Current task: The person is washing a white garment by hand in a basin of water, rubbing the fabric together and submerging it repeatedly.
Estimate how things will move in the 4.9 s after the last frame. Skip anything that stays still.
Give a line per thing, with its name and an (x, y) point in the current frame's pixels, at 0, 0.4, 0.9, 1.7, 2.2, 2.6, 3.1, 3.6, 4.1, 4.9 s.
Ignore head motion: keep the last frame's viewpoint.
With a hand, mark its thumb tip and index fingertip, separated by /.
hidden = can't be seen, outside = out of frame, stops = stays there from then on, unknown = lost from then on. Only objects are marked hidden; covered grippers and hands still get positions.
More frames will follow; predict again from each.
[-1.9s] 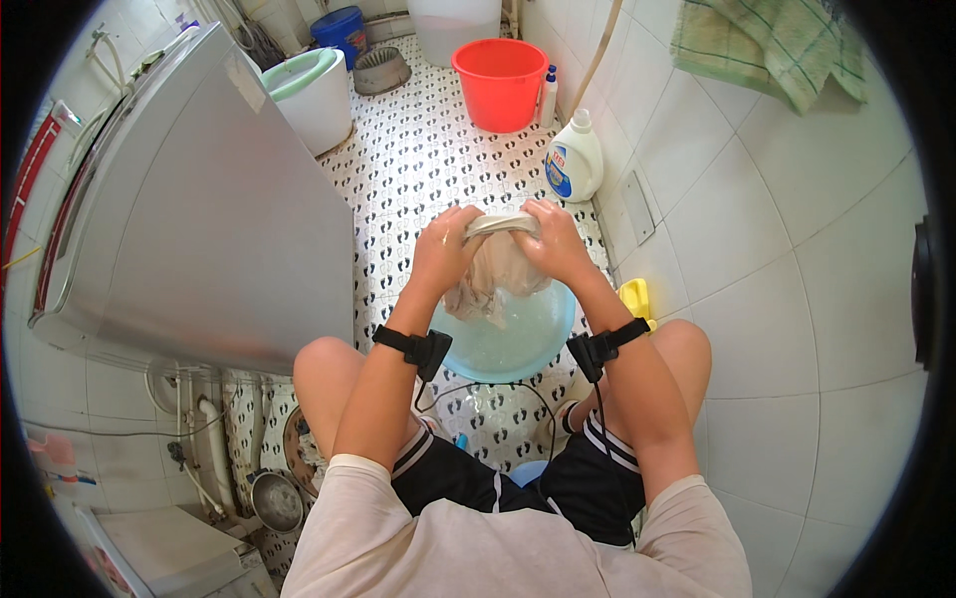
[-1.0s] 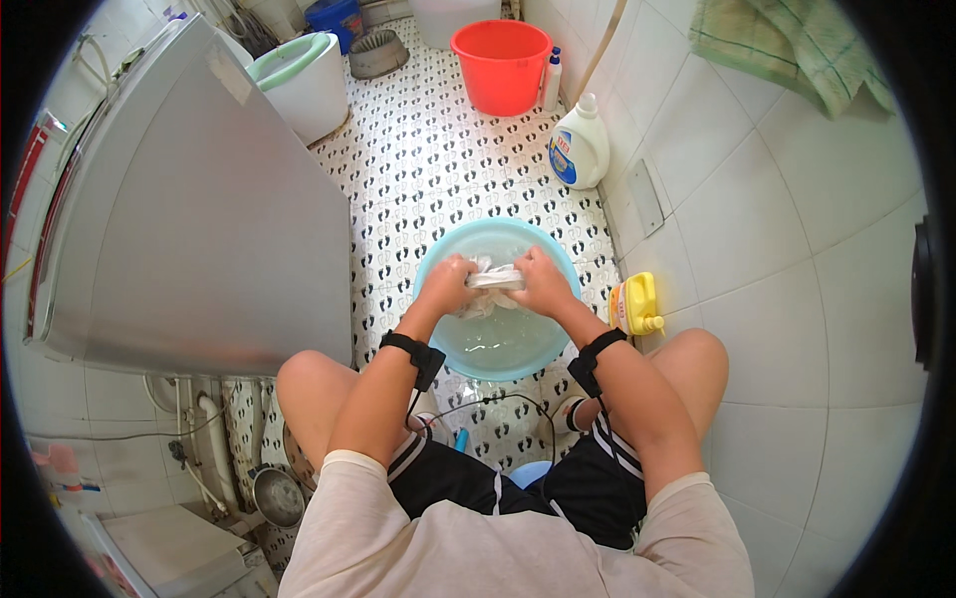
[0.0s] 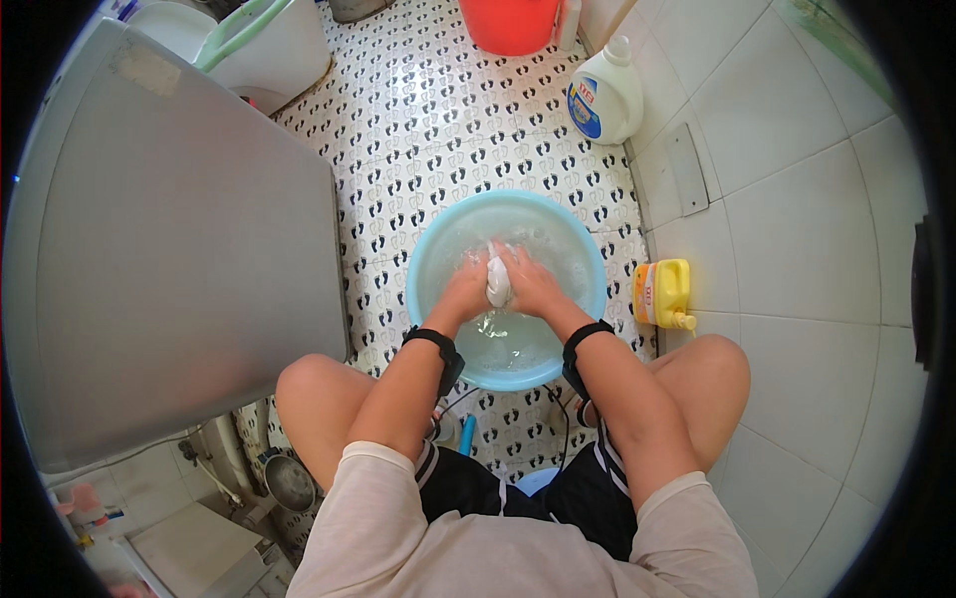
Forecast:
white garment: (499, 280) (499, 280) (501, 285) (498, 295) (504, 309) (496, 301) (504, 281) (507, 285) (497, 264) (503, 268)
left hand: (498, 302)/(483, 249) (496, 286)/(492, 263) (491, 295)/(492, 283) (491, 290)/(476, 276) (489, 325)/(489, 288) (489, 291)/(489, 276) (485, 251)/(470, 224) (474, 226)/(474, 203) (467, 223)/(462, 208) (486, 297)/(481, 238)
right hand: (504, 306)/(497, 241) (507, 288)/(501, 255) (510, 292)/(506, 282) (514, 292)/(531, 285) (525, 318)/(517, 274) (522, 294)/(518, 271) (533, 225)/(535, 213) (555, 195)/(556, 180) (519, 237)/(535, 211) (516, 302)/(519, 230)

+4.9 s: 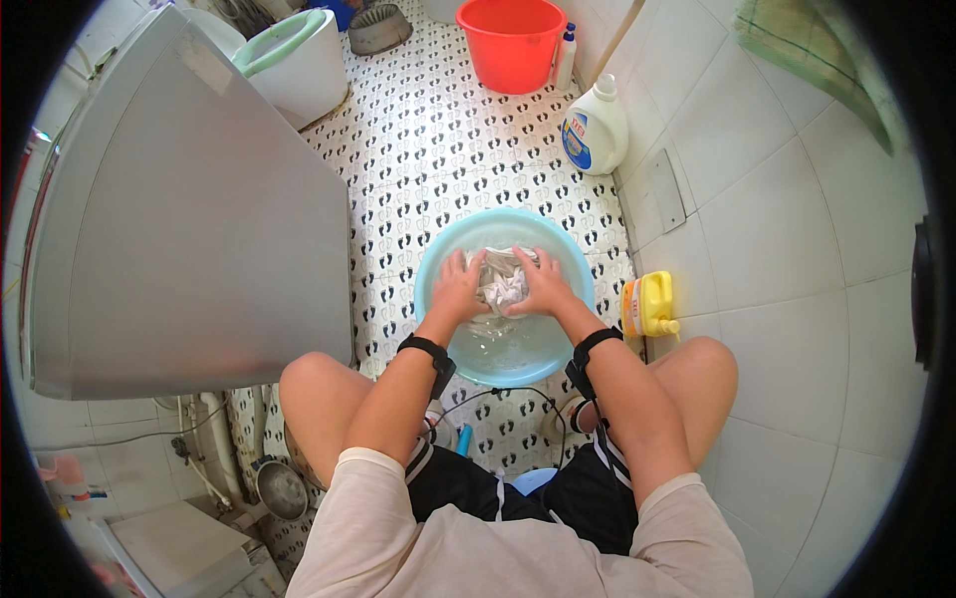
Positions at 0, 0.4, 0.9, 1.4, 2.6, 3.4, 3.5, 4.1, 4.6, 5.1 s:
white garment: (502, 283) (497, 293) (495, 295) (493, 294) (501, 261) (505, 294) (503, 295) (499, 298) (503, 306) (503, 291)
left hand: (486, 309)/(483, 254) (492, 319)/(488, 258) (487, 298)/(486, 278) (494, 308)/(478, 277) (495, 266)/(483, 247) (496, 335)/(498, 260) (497, 335)/(499, 266) (492, 304)/(491, 283) (495, 308)/(493, 308) (501, 287)/(492, 261)
right hand: (513, 314)/(517, 248) (508, 315)/(491, 249) (502, 293)/(498, 280) (499, 302)/(498, 271) (505, 271)/(514, 231) (522, 325)/(507, 258) (519, 325)/(501, 260) (509, 301)/(501, 285) (514, 304)/(512, 304) (525, 311)/(526, 274)

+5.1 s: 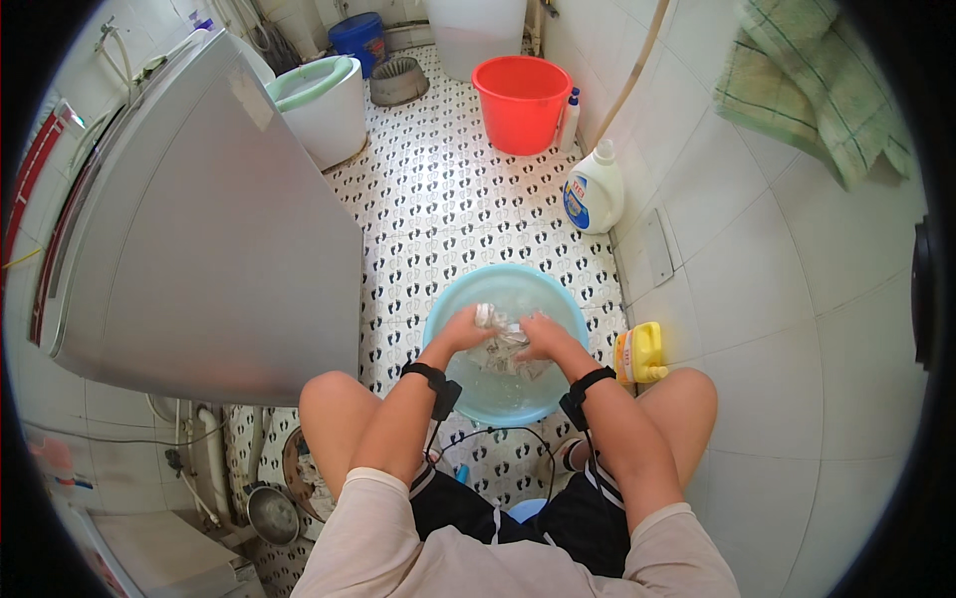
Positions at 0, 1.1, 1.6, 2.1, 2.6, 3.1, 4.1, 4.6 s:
white garment: (500, 339) (511, 295) (507, 304) (502, 335) (500, 343) (494, 347) (504, 338) (496, 337)
left hand: (499, 335)/(491, 311) (491, 287)/(493, 270) (484, 294)/(489, 275) (486, 348)/(484, 323) (486, 373)/(488, 313) (482, 347)/(482, 326) (491, 354)/(481, 330) (485, 344)/(473, 335)
right hand: (520, 359)/(522, 324) (534, 264)/(548, 260) (530, 294)/(543, 283) (513, 346)/(514, 321) (505, 368)/(503, 310) (501, 349)/(494, 322) (506, 342)/(512, 316) (514, 339)/(529, 340)

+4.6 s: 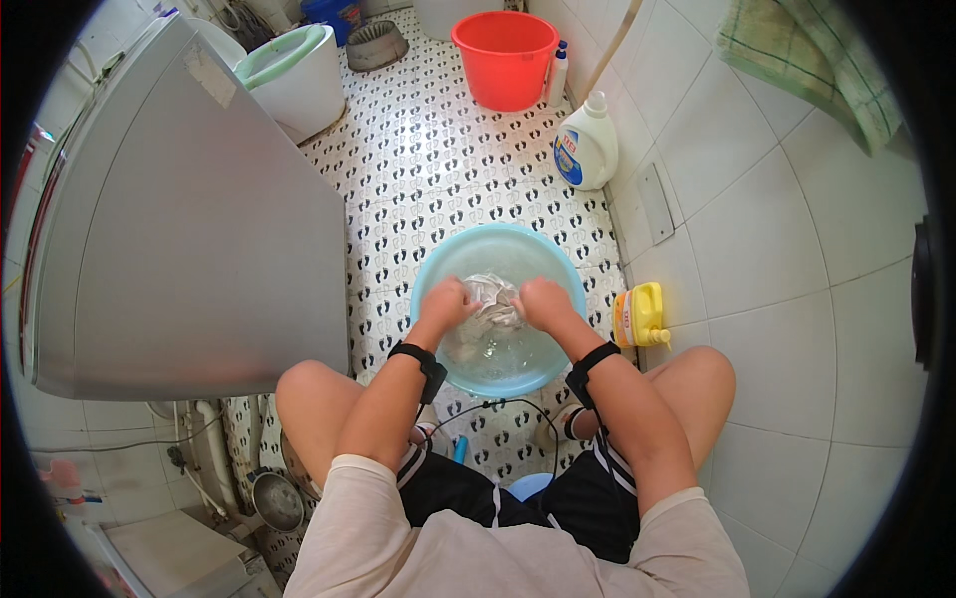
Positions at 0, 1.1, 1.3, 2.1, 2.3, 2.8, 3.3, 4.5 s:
white garment: (493, 302) (491, 310) (495, 304) (501, 273) (502, 260) (493, 263) (488, 257) (488, 296)
left hand: (481, 310)/(469, 301) (480, 308)/(473, 298) (470, 307)/(466, 300) (473, 219)/(477, 211) (473, 204)/(477, 201) (469, 218)/(469, 217) (466, 222)/(464, 217) (487, 323)/(477, 268)
right hand: (512, 304)/(527, 305) (516, 296)/(522, 286) (519, 280)/(527, 269) (524, 221)/(536, 210) (523, 208)/(535, 200) (498, 209)/(508, 206) (487, 208)/(496, 198) (497, 322)/(482, 264)

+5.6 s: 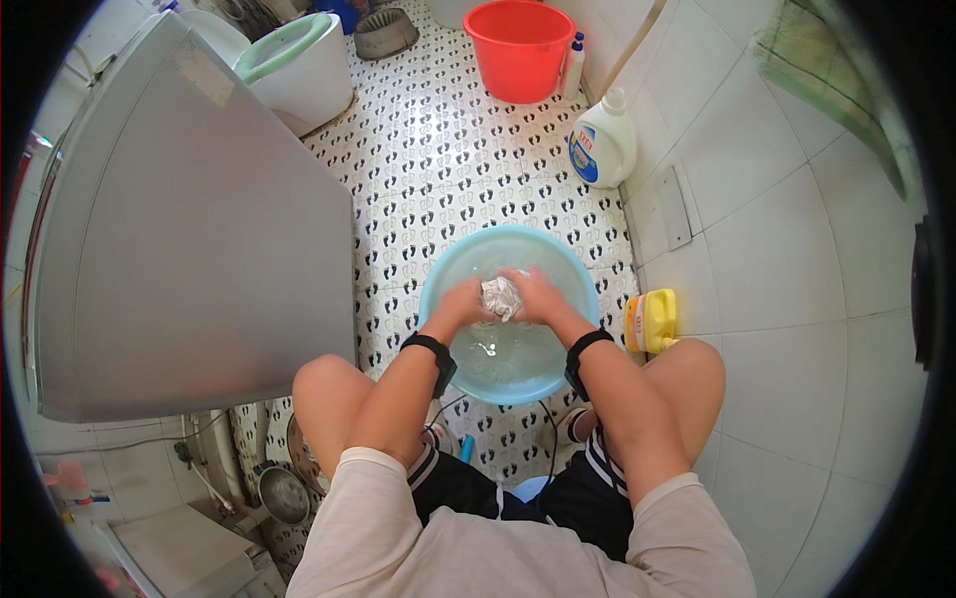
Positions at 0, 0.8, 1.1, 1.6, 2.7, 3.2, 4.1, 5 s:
white garment: (500, 298) (503, 310) (509, 320) (508, 308) (508, 276) (498, 280) (513, 259) (507, 300)
left hand: (493, 316)/(482, 294) (492, 303)/(482, 290) (502, 323)/(499, 294) (505, 296)/(503, 283) (475, 257)/(476, 258) (490, 245)/(490, 242) (478, 218)/(470, 224) (493, 339)/(493, 267)
right hand: (511, 317)/(507, 275) (510, 301)/(519, 280) (512, 328)/(522, 307) (514, 291)/(523, 274) (554, 250)/(558, 241) (528, 303)/(533, 268) (566, 205)/(572, 192) (527, 342)/(505, 276)

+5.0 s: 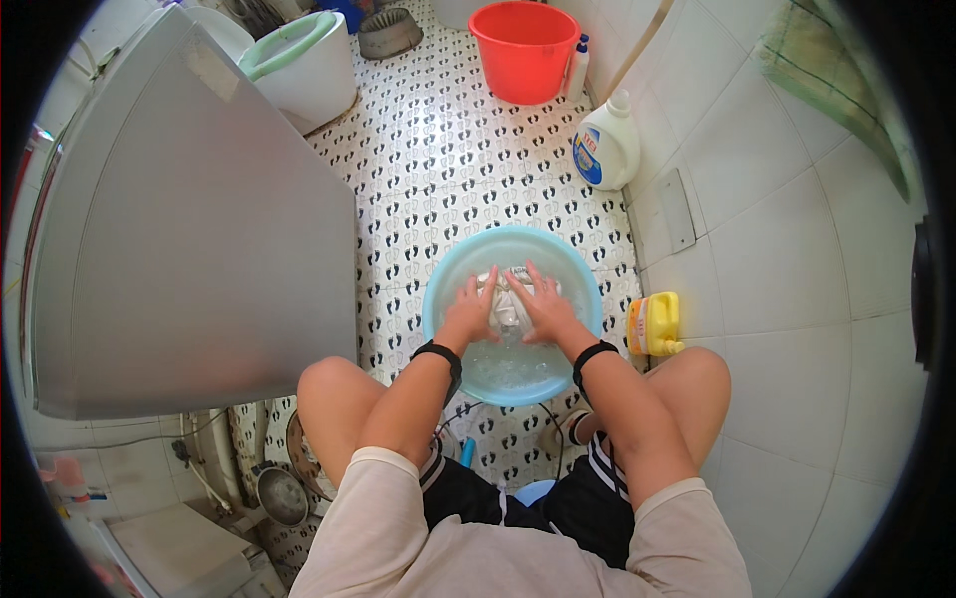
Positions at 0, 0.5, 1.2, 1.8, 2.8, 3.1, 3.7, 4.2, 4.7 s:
white garment: (509, 302) (505, 307) (502, 318) (509, 279) (516, 303) (511, 307) (507, 312) (504, 314) (502, 319)
left hand: (495, 341)/(495, 269) (492, 314)/(494, 279) (496, 325)/(493, 316) (483, 295)/(475, 273) (498, 318)/(483, 288) (493, 331)/(495, 298) (488, 336)/(500, 273) (489, 313)/(494, 299) (491, 317)/(490, 317)
right hand: (529, 344)/(508, 278) (520, 306)/(505, 274) (514, 322)/(509, 308) (529, 304)/(536, 271) (533, 320)/(539, 281) (532, 331)/(530, 288) (527, 342)/(506, 281) (513, 313)/(507, 296) (508, 314)/(507, 310)

